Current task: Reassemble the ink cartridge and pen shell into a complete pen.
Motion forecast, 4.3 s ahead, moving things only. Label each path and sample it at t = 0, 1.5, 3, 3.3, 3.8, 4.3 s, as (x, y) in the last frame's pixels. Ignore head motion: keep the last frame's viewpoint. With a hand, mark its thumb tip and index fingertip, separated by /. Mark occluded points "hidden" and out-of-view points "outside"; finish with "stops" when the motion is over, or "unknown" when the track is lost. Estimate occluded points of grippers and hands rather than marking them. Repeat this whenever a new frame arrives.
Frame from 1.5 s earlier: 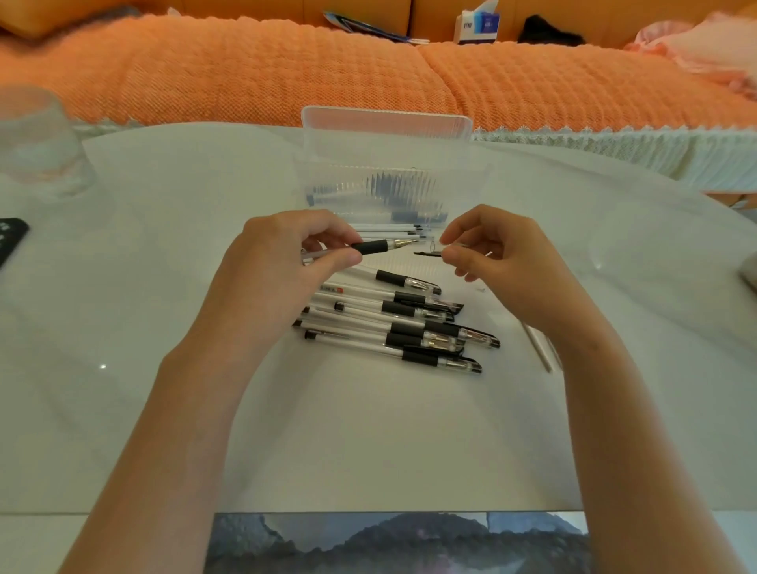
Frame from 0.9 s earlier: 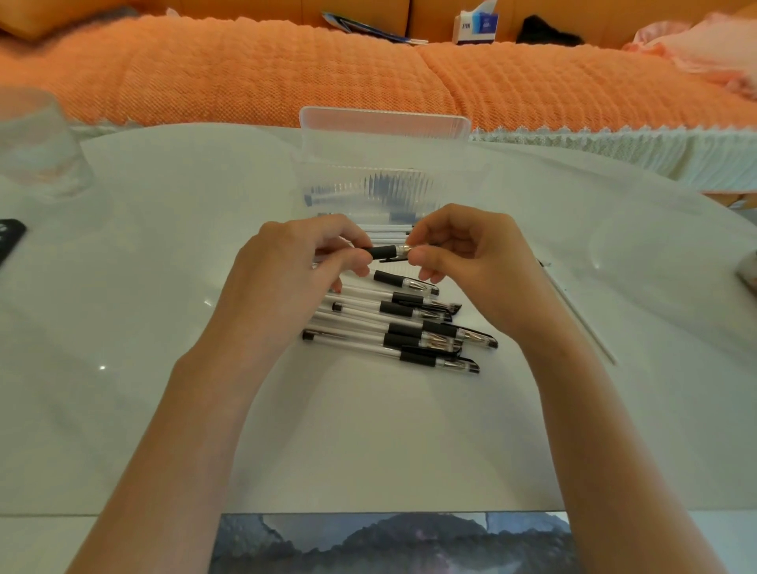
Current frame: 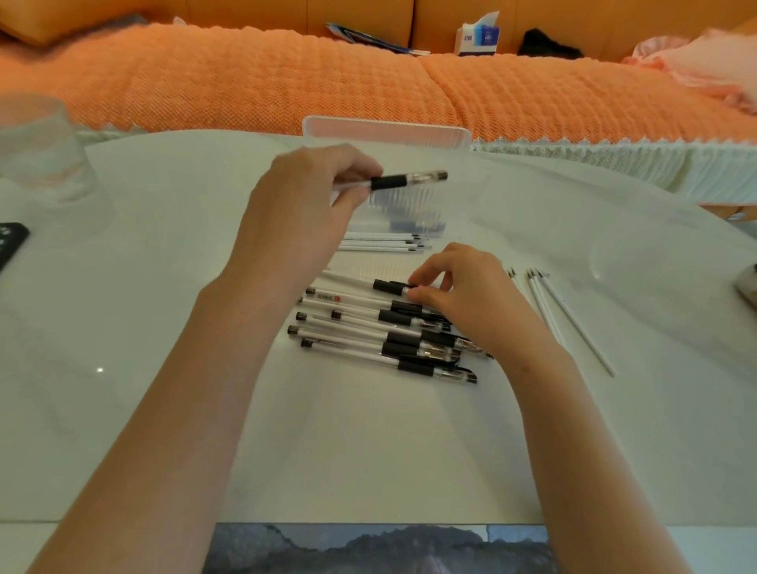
clear pen body with black grip: (368, 283) (350, 271) (338, 280) (334, 283) (334, 287) (318, 282)
clear pen cap with black clip: (410, 289) (407, 264) (397, 263) (397, 261) (402, 265) (409, 294)
left hand: (368, 181)/(386, 162) (414, 266)/(413, 259) (413, 265)/(401, 277) (416, 262)/(403, 278) (429, 267)/(406, 278) (384, 274)/(373, 260)
right hand: (405, 282)/(406, 275) (418, 255)/(409, 252) (409, 254)/(402, 264) (408, 252)/(403, 265) (416, 257)/(409, 266) (407, 288)/(403, 282)

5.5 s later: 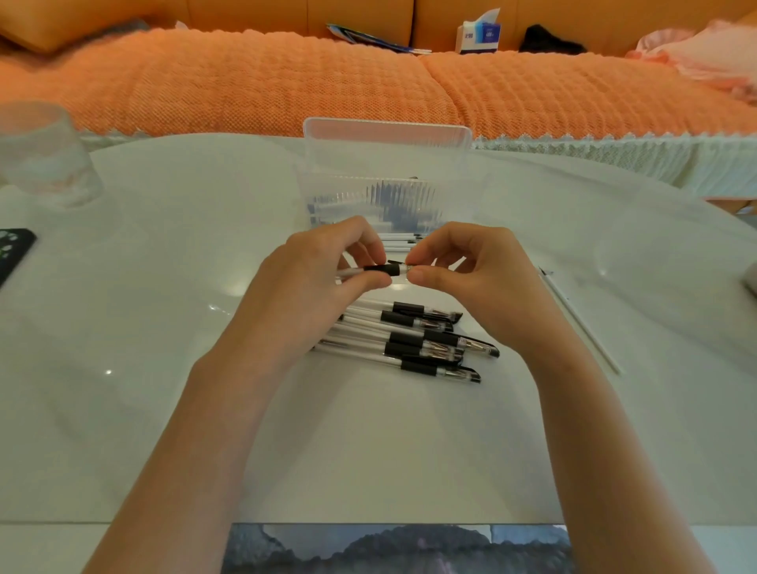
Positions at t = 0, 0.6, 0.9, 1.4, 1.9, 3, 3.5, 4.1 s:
clear pen body with black grip: (343, 273) (348, 278) (349, 274) (344, 274) (336, 270) (349, 280) (345, 279) (327, 271)
silver pen tip cone: (412, 269) (418, 268) (420, 266) (418, 263) hidden (400, 300) stops
white ink refill: hidden hidden hidden hidden (350, 267) (397, 247) (547, 300) hidden
left hand: (394, 275)/(385, 261) (401, 277)/(391, 262) (394, 264)/(387, 274) (395, 278)/(386, 264) (379, 261)/(376, 266) (397, 262)/(389, 257) (391, 274)/(386, 272) (372, 264)/(367, 266)
right hand: (402, 269)/(405, 262) (409, 266)/(410, 258) (411, 267)/(413, 256) (407, 255)/(409, 241) (432, 256)/(427, 253) (444, 211)/(431, 213) (533, 241)/(522, 243) (451, 237)/(437, 233)

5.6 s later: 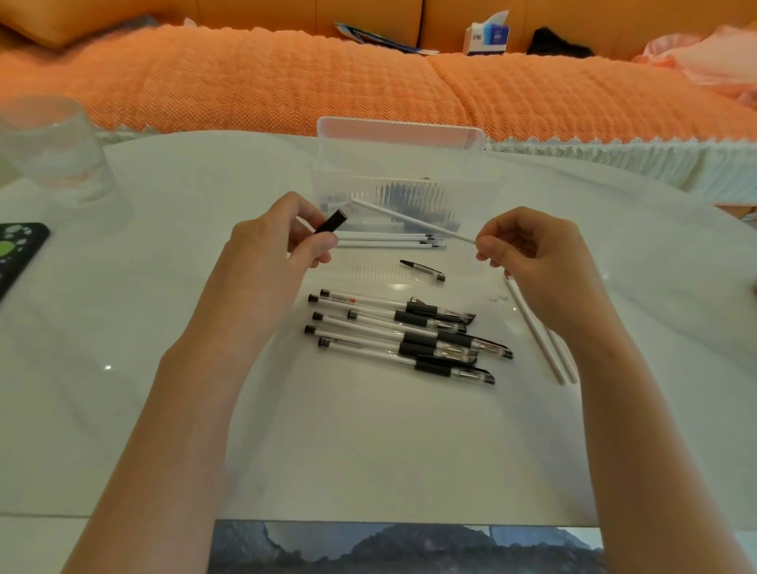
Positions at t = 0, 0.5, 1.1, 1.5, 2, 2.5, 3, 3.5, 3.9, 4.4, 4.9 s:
clear pen body with black grip: (298, 252) (290, 248) (284, 248) (339, 272) (321, 273) (320, 272) (314, 273) (319, 273) (317, 273) (319, 270) (326, 270)
silver pen tip cone: (415, 299) (415, 299) (415, 299) (415, 299) (415, 299) (415, 299) (415, 299) (415, 299) (419, 299) (424, 258) (402, 263)
white ink refill: (420, 224) (421, 235) (419, 245) (359, 268) (345, 269) (343, 269) (338, 269) (337, 266) (337, 268) (338, 266) hidden
left hand: (335, 231)/(331, 228) (331, 240)/(329, 235) (329, 247)/(329, 239) (385, 272)/(385, 260) (411, 261)/(408, 259) (406, 256)/(405, 263) (398, 261)/(395, 261) (386, 258)/(393, 250) (384, 262)/(389, 252) (390, 267)/(393, 257) (399, 274)/(401, 256)
right hand: (479, 238)/(475, 239) (483, 248)/(477, 249) (483, 252)/(474, 253) (418, 259)/(415, 258) (420, 241)/(415, 258) (420, 261)/(418, 260) (481, 292)/(476, 285) (420, 282)/(417, 285) (414, 290)/(411, 288) (422, 264)/(412, 246) (402, 256)/(394, 259)

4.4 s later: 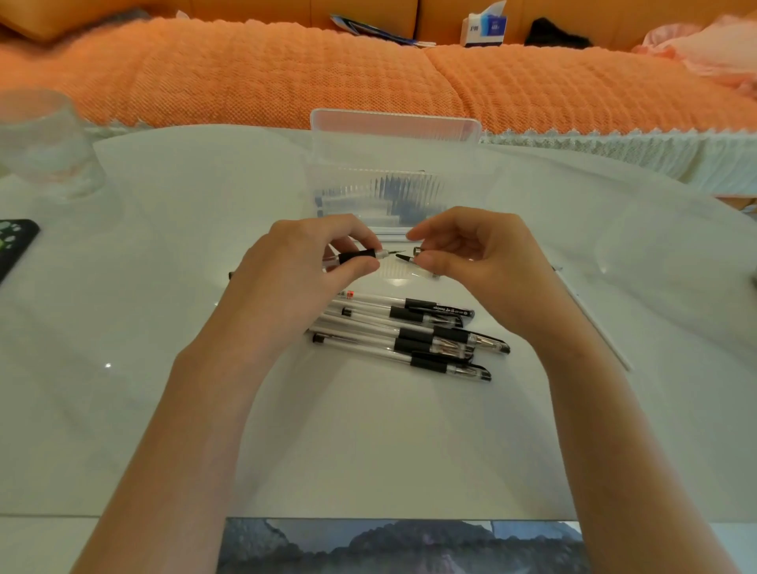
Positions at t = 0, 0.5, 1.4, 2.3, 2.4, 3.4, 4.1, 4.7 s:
clear pen body with black grip: (312, 264) (319, 264) (325, 262) (324, 262) (324, 261) (322, 251) (324, 254) (326, 257)
clear pen cap with black clip: (413, 263) (413, 263) (413, 263) (413, 263) (413, 263) (413, 263) (425, 249) (424, 248)
silver pen tip cone: (419, 251) (396, 256) (402, 258) (397, 258) (398, 258) (396, 239) (397, 248) (400, 253)
left hand: (385, 261)/(387, 250) (393, 268)/(396, 250) (395, 269)/(392, 252) (394, 269)/(391, 252) (394, 270)/(391, 253) (367, 248)/(370, 239) (370, 255)/(373, 244) (373, 259)/(373, 249)
right hand: (417, 258)/(407, 239) (396, 250)/(388, 253) (401, 234)/(394, 267) (394, 240)/(395, 258) (390, 258)/(394, 261) (434, 251)/(437, 247) (426, 260)/(431, 241) (423, 260)/(430, 241)

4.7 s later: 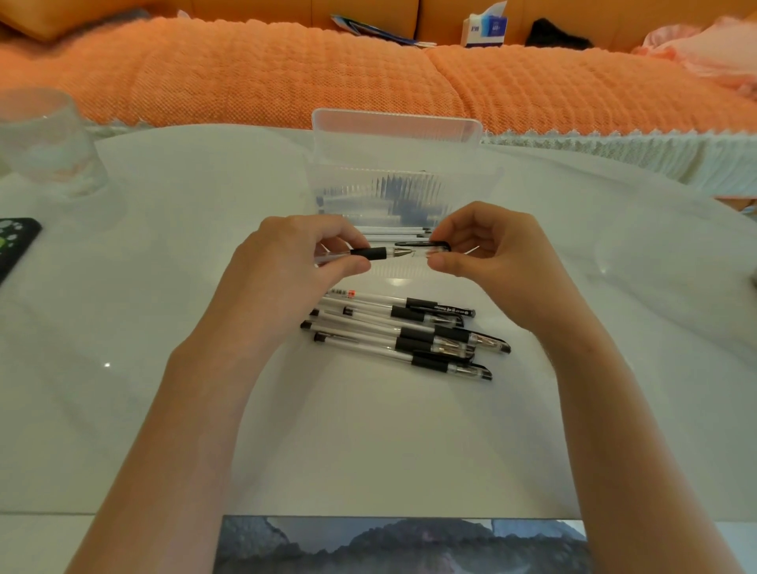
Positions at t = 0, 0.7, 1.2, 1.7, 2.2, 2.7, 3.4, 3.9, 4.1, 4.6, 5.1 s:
clear pen body with black grip: (328, 257) (334, 259) (337, 263) (338, 212) (381, 171) hidden hidden hidden hidden hidden hidden
clear pen cap with black clip: (426, 247) (403, 255) (405, 256) (406, 200) (414, 172) hidden hidden hidden hidden hidden hidden
clear pen body with black grip and barcode label: (386, 299) (386, 299) (386, 299) (386, 299) (386, 299) (395, 251) (343, 271) (322, 278) (321, 284) (321, 279) (332, 272)
pen cap with printed black clip: (453, 310) (453, 310) (453, 310) (453, 310) (451, 307) (455, 260) (413, 261) (409, 252) (419, 259) (409, 289) (410, 291)
left hand: (375, 259)/(375, 248) (373, 257)/(378, 255) (379, 258)/(384, 262) (371, 208)/(381, 202) (390, 154)/(396, 151) (434, 198)/(445, 185) (416, 270)/(416, 264) (424, 256)/(416, 254) (416, 278)/(401, 254) (392, 279)/(388, 266) (408, 275)/(390, 262)
right hand: (424, 260)/(431, 240) (407, 269)/(411, 249) (409, 267)/(413, 247) (427, 288)/(430, 283) (428, 304)/(434, 302) (442, 250)/(438, 255) (425, 254)/(422, 259) (421, 256)/(423, 256) (428, 258)/(431, 258) (414, 280)/(412, 274) (392, 264)/(393, 271)

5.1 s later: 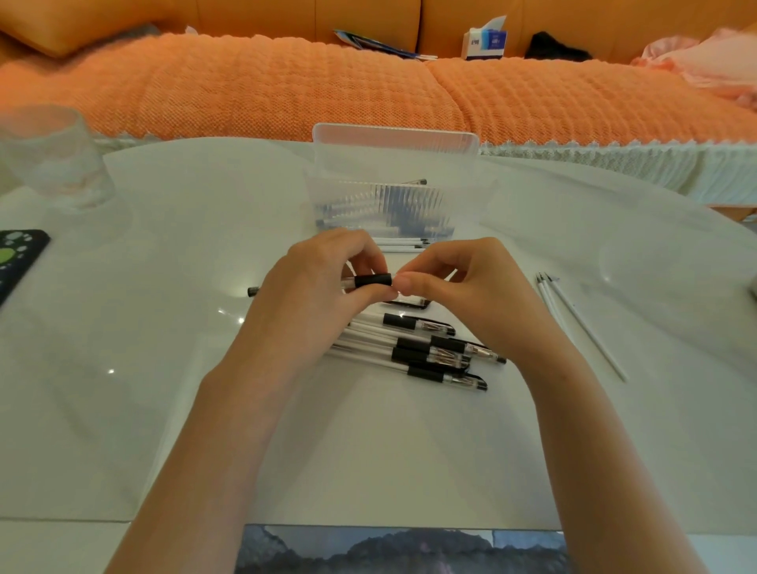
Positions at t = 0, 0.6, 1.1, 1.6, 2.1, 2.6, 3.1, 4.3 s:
clear pen body with black grip and barcode label: (329, 284) (340, 279) (343, 280) (323, 280) (248, 257) (317, 262) (312, 267) (323, 268)
silver pen tip cone: (401, 281) (412, 274) (420, 273) (445, 264) (485, 243) (439, 258) hidden (371, 299)
white ink refill: hidden hidden hidden (389, 271) (431, 239) (385, 266) (366, 259) (553, 318)
left hand: (404, 287)/(387, 273) (388, 280)/(383, 271) (385, 273)/(386, 279) (362, 272)/(366, 270) (280, 241)/(284, 242) (367, 269)/(367, 259) (357, 259)/(359, 265) (359, 253)/(363, 258)
right hand: (388, 275)/(390, 282) (400, 275)/(403, 274) (405, 278)/(407, 269) (435, 263)/(435, 261) (480, 238)/(480, 236) (424, 260)/(425, 257) (419, 276)/(422, 280) (526, 273)/(530, 279)

